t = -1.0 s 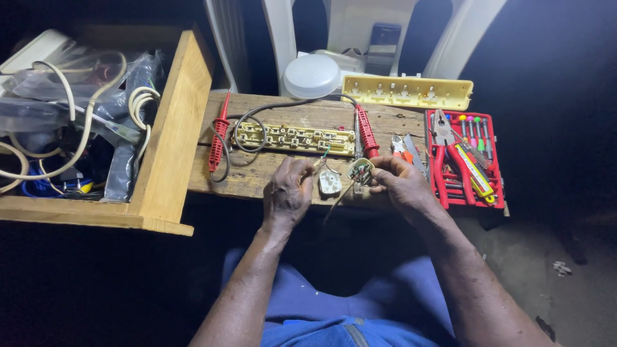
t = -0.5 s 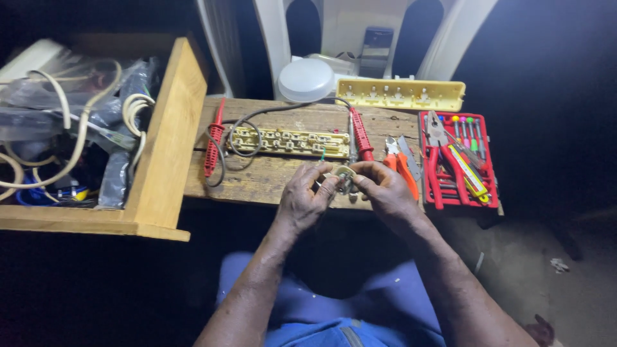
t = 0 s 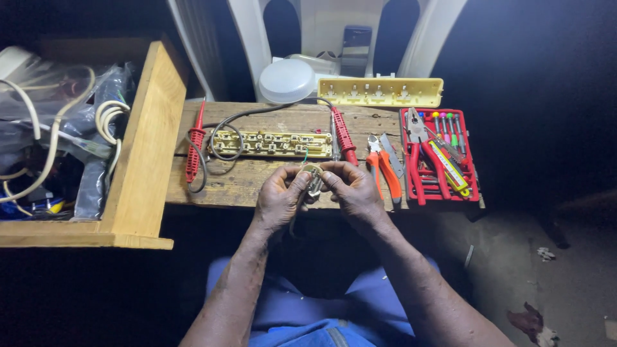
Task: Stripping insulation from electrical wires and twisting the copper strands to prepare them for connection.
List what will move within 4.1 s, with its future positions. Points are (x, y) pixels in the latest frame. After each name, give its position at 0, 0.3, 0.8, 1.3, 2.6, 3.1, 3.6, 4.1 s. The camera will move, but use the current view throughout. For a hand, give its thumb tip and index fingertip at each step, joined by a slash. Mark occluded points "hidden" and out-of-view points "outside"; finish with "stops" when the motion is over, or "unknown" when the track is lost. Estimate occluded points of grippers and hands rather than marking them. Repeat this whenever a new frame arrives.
open electrical plug with wires: (311, 179) (305, 177) (288, 178) (279, 178) (276, 175) (271, 168) (272, 170) (277, 172)
white plug cover: (312, 196) (312, 196) (312, 196) (307, 183) (320, 188) (309, 183) stops
left hand: (309, 173)/(307, 171) (303, 170)/(299, 171) (285, 173)/(282, 175) (276, 174)/(272, 175) (275, 172)/(270, 174) (268, 166)/(263, 166) (269, 168)/(265, 167) (273, 170)/(269, 170)
right hand: (323, 175)/(322, 166) (334, 180)/(331, 172) (352, 186)/(349, 173) (303, 196)/(313, 185) (319, 204)/(321, 201) (312, 199)/(307, 188) (314, 198)/(309, 188) (311, 215)/(309, 212)

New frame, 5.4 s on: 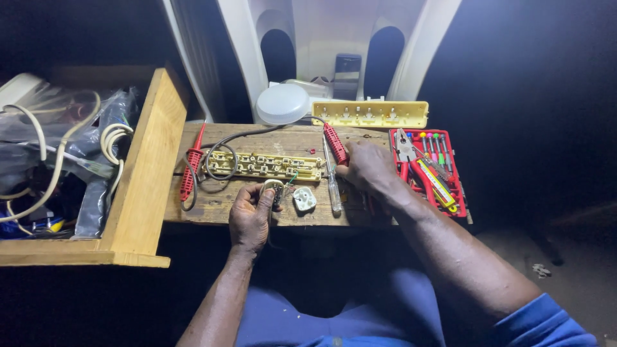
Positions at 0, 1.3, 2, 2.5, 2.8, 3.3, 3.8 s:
white plug cover: (304, 200) (304, 200) (322, 186) (327, 184) (314, 190) (312, 192) (310, 198)
large red voltage tester probe: (335, 147) (348, 140) stops
right hand: (337, 171)/(348, 154) (321, 203)/(318, 193) (325, 195)/(324, 189) (337, 183)/(336, 188) (313, 206)/(316, 191) (311, 205)/(323, 182) (311, 210)/(315, 198)

